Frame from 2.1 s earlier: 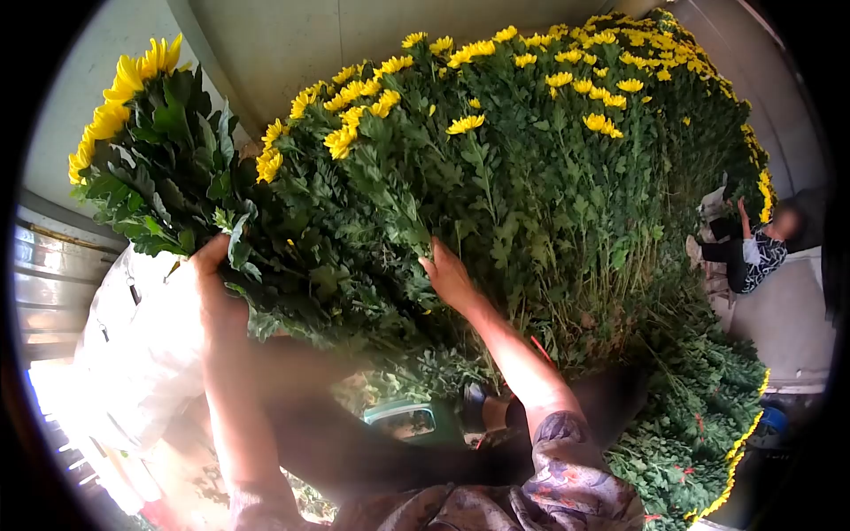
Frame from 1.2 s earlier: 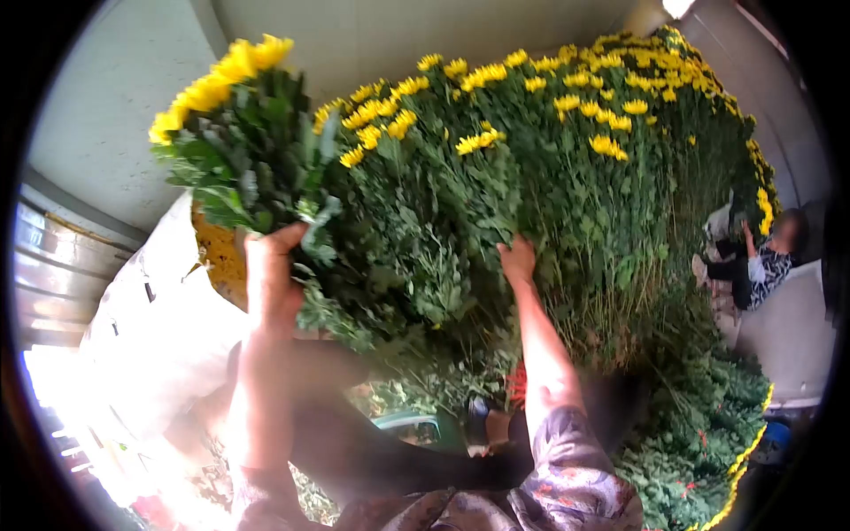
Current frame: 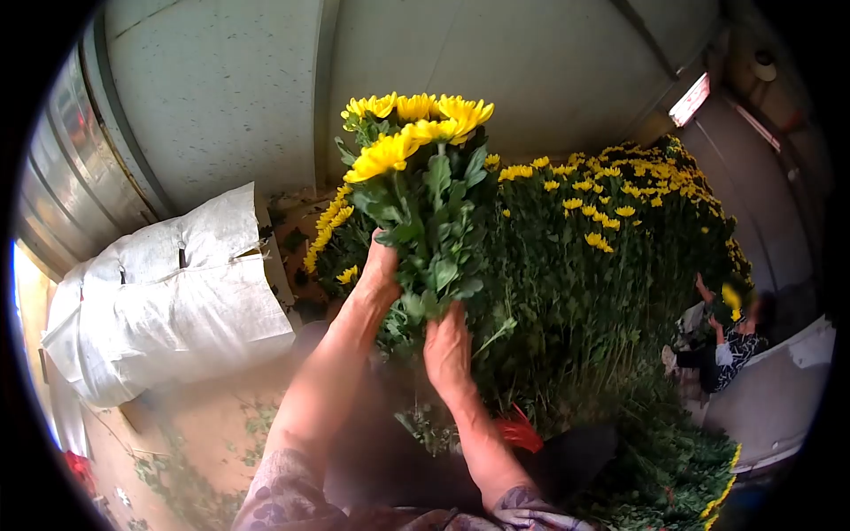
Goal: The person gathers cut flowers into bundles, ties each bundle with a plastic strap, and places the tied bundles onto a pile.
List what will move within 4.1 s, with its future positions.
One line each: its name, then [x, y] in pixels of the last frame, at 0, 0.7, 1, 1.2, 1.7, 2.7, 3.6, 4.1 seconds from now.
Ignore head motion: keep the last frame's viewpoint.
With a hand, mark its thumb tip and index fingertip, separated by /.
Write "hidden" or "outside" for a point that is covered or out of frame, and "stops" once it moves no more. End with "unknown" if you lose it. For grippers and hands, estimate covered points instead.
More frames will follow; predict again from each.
bundle of yellow chrysanthemums: [422, 212] [421, 221] [268, 277] [275, 274] [326, 213] [325, 225] [345, 226] [349, 224]
yellow chrysanthemum stem: hidden hidden hidden hidden [456, 267] hidden [440, 307] [425, 310]
left hand: [406, 217]/[418, 219] [436, 259]/[429, 238] [253, 247]/[273, 238] [244, 264]/[279, 242] [338, 240]/[347, 232] [317, 237]/[336, 237] [340, 233]/[354, 231] [356, 236]/[367, 232]
right hand: [429, 320]/[436, 310] [414, 327]/[424, 313] [465, 312]/[468, 306] [394, 367]/[409, 341] [465, 325]/[463, 328] [453, 344]/[469, 332] [485, 338]/[490, 334] [471, 321]/[486, 304]

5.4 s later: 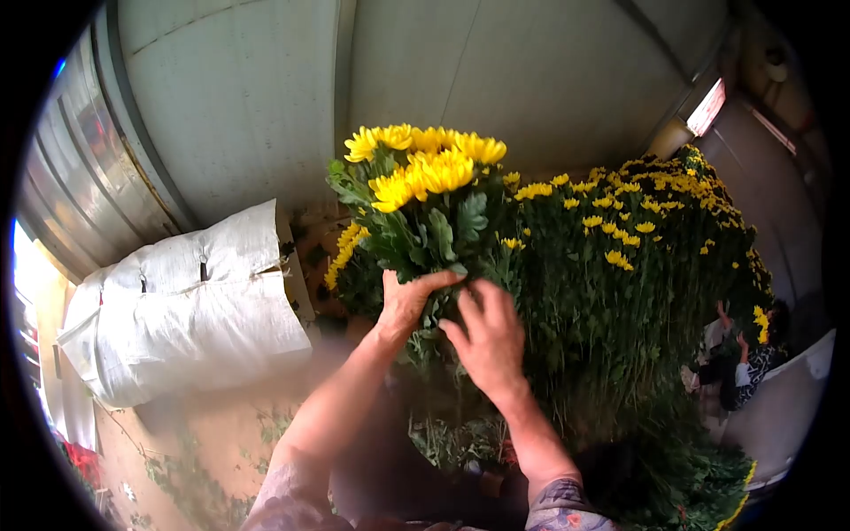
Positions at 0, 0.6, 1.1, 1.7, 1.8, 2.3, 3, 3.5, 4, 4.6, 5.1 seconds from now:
bundle of yellow chrysanthemums: [425, 232] [481, 243] [494, 261] [376, 245] [387, 239] [423, 238] [392, 231] [426, 234] [414, 238] [369, 232] [358, 242]
handful of yellow chrysanthemum stems: hidden hidden hidden hidden hidden hidden hidden [575, 291] [576, 299] [522, 313] [474, 291]
left hand: [458, 276]/[448, 255] [507, 307]/[487, 279] [507, 333]/[497, 284] [369, 266]/[382, 270] [379, 266]/[391, 272] [411, 273]/[415, 282] [383, 273]/[394, 283] [425, 271]/[428, 276] [426, 268]/[421, 256] [381, 263]/[381, 250] [372, 267]/[368, 253]
right hand: [455, 320]/[473, 280] [508, 267]/[516, 234] [503, 265]/[527, 232] [590, 321]/[617, 319] [602, 320]/[627, 315] [585, 316]/[597, 309] [590, 319]/[604, 312] [572, 324]/[586, 314] [576, 330]/[589, 316] [508, 350]/[533, 328] [481, 343]/[493, 314]

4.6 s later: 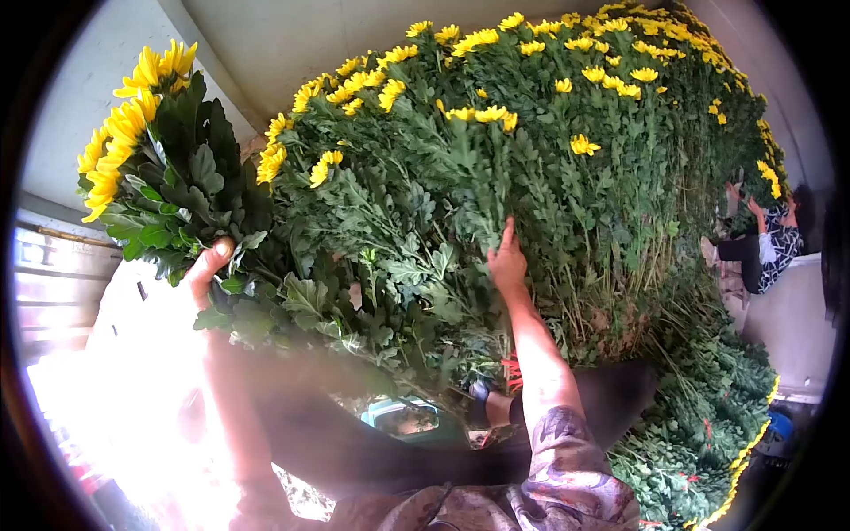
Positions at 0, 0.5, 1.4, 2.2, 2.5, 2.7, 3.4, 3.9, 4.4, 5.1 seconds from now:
bundle of yellow chrysanthemums: [193, 206] [177, 232] [168, 235] [237, 174] [181, 191] hidden [506, 413] [499, 420] [546, 445] [501, 440]
handful of yellow chrysanthemum stems: [497, 199] [421, 188] [416, 209] hidden hidden hidden hidden hidden hidden hidden
left hand: [213, 242]/[229, 211] [197, 258]/[204, 230] [199, 262]/[201, 232] [273, 236]/[261, 198] [242, 294]/[232, 243] [261, 480]/[63, 414] [464, 469]/[489, 407] [459, 447]/[502, 386] [467, 501]/[534, 440] [461, 475]/[497, 429]
right hand: [487, 250]/[514, 217] [447, 251]/[451, 214] [441, 272]/[456, 225] [367, 317]/[353, 276] [356, 386]/[336, 361] [367, 497]/[387, 504] [418, 473]/[420, 461] [557, 496]/[582, 470] [569, 423]/[621, 385] [488, 454]/[538, 397]

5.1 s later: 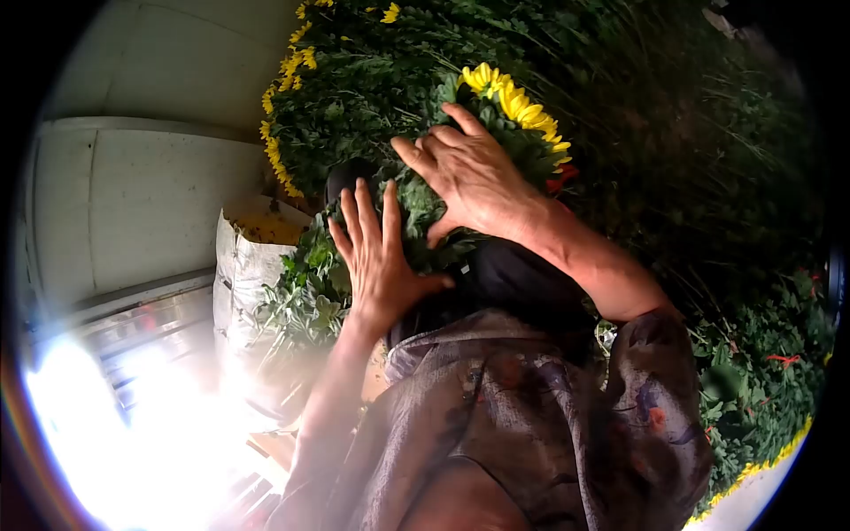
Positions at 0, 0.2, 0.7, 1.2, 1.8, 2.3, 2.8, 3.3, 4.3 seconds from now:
bundle of yellow chrysanthemums: [425, 206] [437, 162] [419, 232] [419, 189] [395, 141] [410, 147] [366, 147] [345, 158] [402, 201]
red plastic strap: hidden hidden hidden hidden hidden [571, 167] [653, 140] [420, 168] [383, 160]
left hand: [435, 275]/[384, 183] [404, 241]/[366, 190] [347, 291]/[359, 275] [420, 264]/[413, 222] [391, 218]/[397, 171] [397, 222]/[407, 179] [348, 211]/[355, 190] [317, 222]/[325, 212] [430, 194]/[416, 187]
right hand: [435, 233]/[405, 138] [395, 298]/[376, 239] [443, 303]/[432, 280] [430, 245]/[417, 232] [569, 174]/[565, 179] [568, 171]/[558, 173] [717, 139]/[712, 136] [406, 193]/[398, 190] [371, 158]/[366, 159]

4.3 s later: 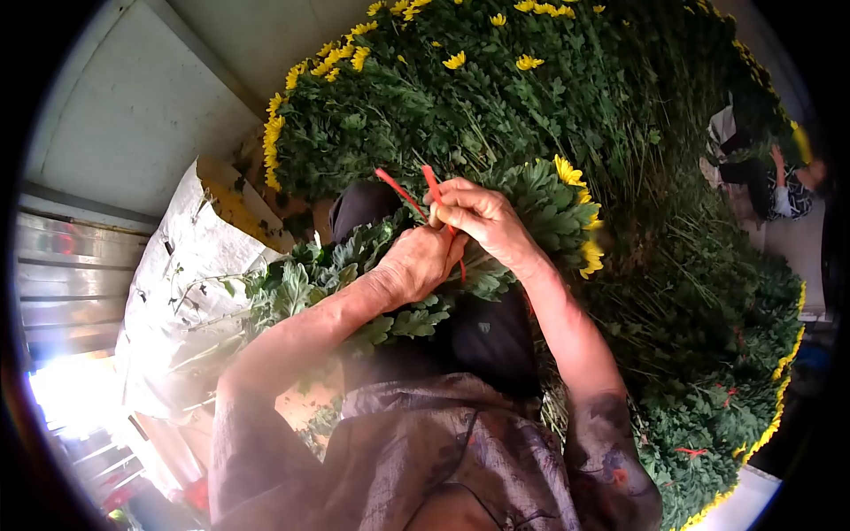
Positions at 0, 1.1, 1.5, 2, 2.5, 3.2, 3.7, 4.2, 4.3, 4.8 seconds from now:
bundle of yellow chrysanthemums: [438, 259] [448, 274] [453, 266] [447, 271] [447, 274] [511, 251] [492, 244] [489, 239] [492, 237] [513, 245]
red plastic strap: [436, 212] [446, 240] [434, 240] [458, 256] [453, 263] hidden hidden hidden hidden [448, 280]
left hand: [458, 260]/[442, 247] [454, 221]/[459, 234] [438, 230]/[439, 236] [439, 228]/[438, 225] [409, 245]/[401, 239] [443, 220]/[428, 245] [443, 272]/[444, 266] [439, 271]/[441, 264] [438, 272]/[439, 266] [444, 263]/[448, 263]
right hand: [442, 211]/[431, 208] [456, 238]/[453, 228] [447, 258]/[457, 241] [470, 233]/[472, 225] [483, 273]/[484, 268] [451, 300]/[468, 296] [451, 255]/[451, 255] [460, 264]/[460, 248] [466, 259]/[464, 256] [472, 272]/[461, 267]

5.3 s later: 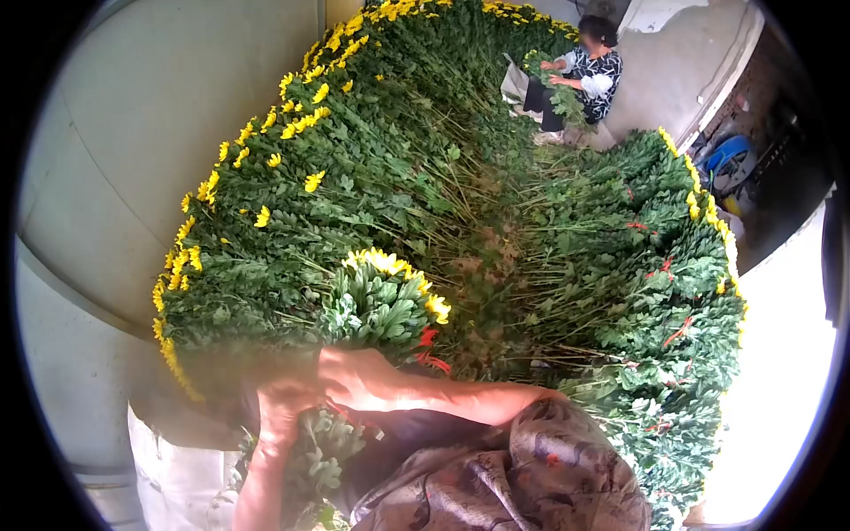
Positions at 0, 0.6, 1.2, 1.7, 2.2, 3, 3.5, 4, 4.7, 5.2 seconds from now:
bundle of yellow chrysanthemums: [359, 345] [361, 348] [318, 390] [243, 493] [318, 402] [367, 362] [553, 300] [714, 321] [648, 419] [669, 411]
red plastic strap: [339, 409] [343, 410] [312, 404] [245, 513] [358, 382] [441, 330] [618, 302] [745, 301] [678, 420] [697, 409]
left hand: [321, 402]/[316, 391] [317, 387]/[318, 386] [334, 438]/[330, 420] [342, 431]/[323, 400] [193, 437]/[183, 423] [120, 460]/[93, 443] [254, 444]/[236, 417] [270, 330]/[266, 303] [334, 343]/[330, 324] [298, 404]/[293, 388]
right hand: [330, 388]/[331, 379] [335, 382]/[321, 374] [341, 375]/[335, 367] [362, 371]/[331, 371] [446, 298]/[414, 288] [502, 273]/[478, 257] [518, 249]/[498, 235] [725, 299]/[717, 278] [672, 406]/[684, 391] [564, 246]/[575, 217]

